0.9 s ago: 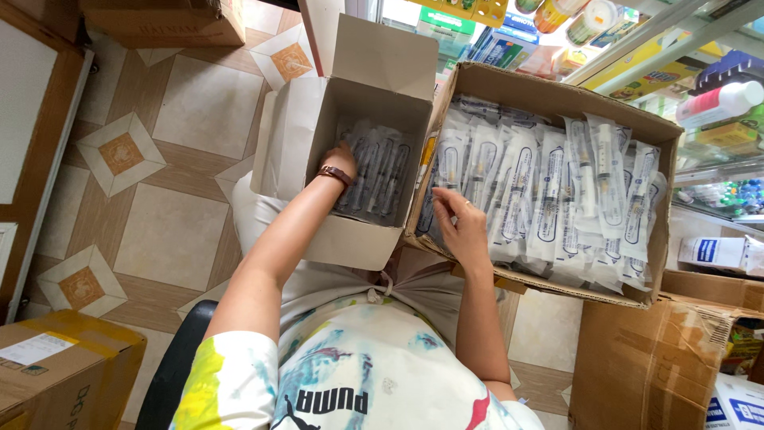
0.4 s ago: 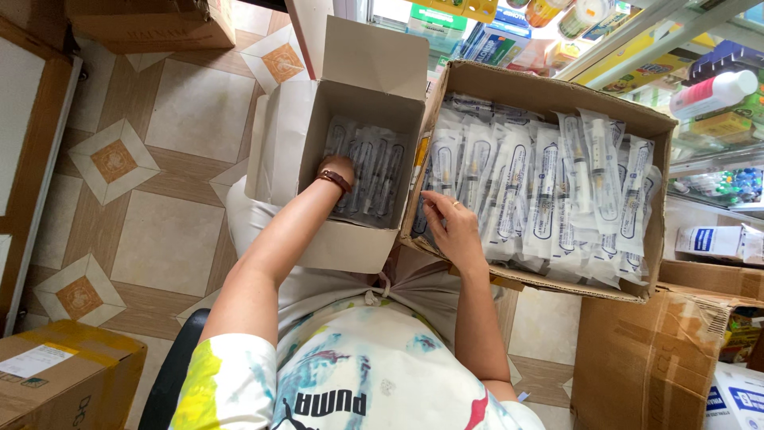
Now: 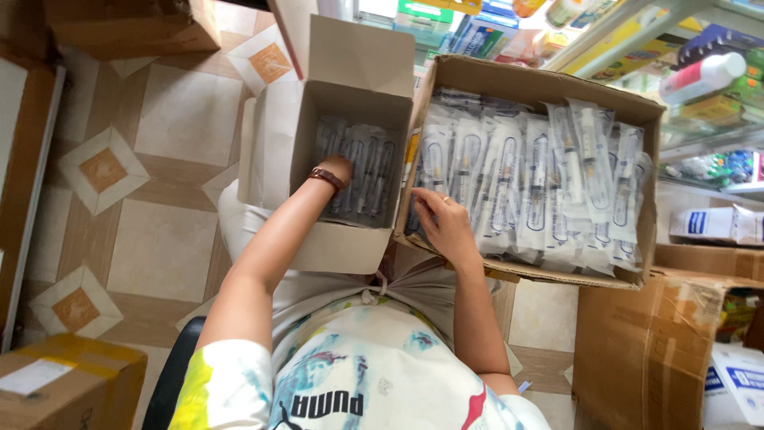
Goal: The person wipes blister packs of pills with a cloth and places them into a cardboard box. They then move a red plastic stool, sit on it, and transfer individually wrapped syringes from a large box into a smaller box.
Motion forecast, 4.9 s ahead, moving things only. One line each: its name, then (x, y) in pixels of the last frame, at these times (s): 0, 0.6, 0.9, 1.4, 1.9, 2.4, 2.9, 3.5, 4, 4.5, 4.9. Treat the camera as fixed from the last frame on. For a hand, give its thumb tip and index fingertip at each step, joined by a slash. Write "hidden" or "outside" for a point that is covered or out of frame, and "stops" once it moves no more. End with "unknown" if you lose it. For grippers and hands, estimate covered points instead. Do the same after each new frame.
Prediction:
wrapped syringe: (592, 155) (592, 155) (592, 155) (583, 151) (594, 135) (448, 207) (413, 132) (336, 122) (340, 153) (332, 151) (330, 167)
left hand: (346, 171)/(344, 170) (423, 215)/(421, 184) (429, 233)/(431, 207) (429, 224)/(431, 211) (431, 219)/(432, 208) (446, 223)/(464, 213) (387, 145)/(381, 120) (341, 141)/(336, 124) (352, 155)/(356, 149) (333, 197)/(339, 168) (349, 168)/(352, 158)
right hand: (418, 204)/(415, 189) (497, 192)/(499, 182) (558, 167)/(590, 156) (559, 158)/(578, 161) (582, 167)/(600, 157) (487, 209)/(485, 188) (480, 194)/(481, 177) (429, 211)/(426, 198) (423, 213)/(421, 201) (417, 215)/(416, 202) (415, 218)/(412, 205)

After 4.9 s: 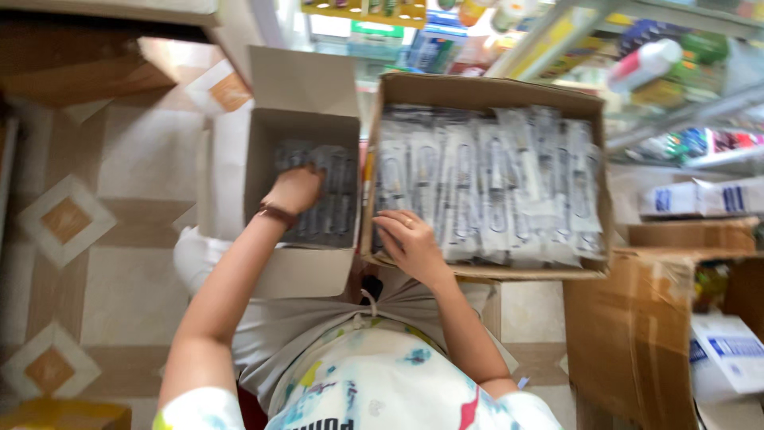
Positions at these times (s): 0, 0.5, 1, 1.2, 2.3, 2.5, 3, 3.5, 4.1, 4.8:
wrapped syringe: (523, 155) (523, 155) (512, 152) (505, 158) (376, 185) (320, 139) (309, 174) (315, 182) stops
left hand: (318, 189)/(319, 178) (364, 257)/(353, 228) (365, 245)/(350, 227) (366, 230)/(356, 207) (387, 190)/(388, 181) (325, 157)/(317, 145) (321, 161)/(317, 151) (325, 193)/(326, 186) (316, 183)/(317, 176) (322, 192)/(324, 174)
right hand: (383, 231)/(378, 219) (496, 195)/(500, 183) (509, 190)/(528, 172) (501, 198)/(524, 168) (443, 206)/(452, 166) (427, 205)/(430, 175) (416, 211)/(414, 194) (408, 216)/(406, 200) (410, 215)/(409, 201) (400, 224)/(408, 196)

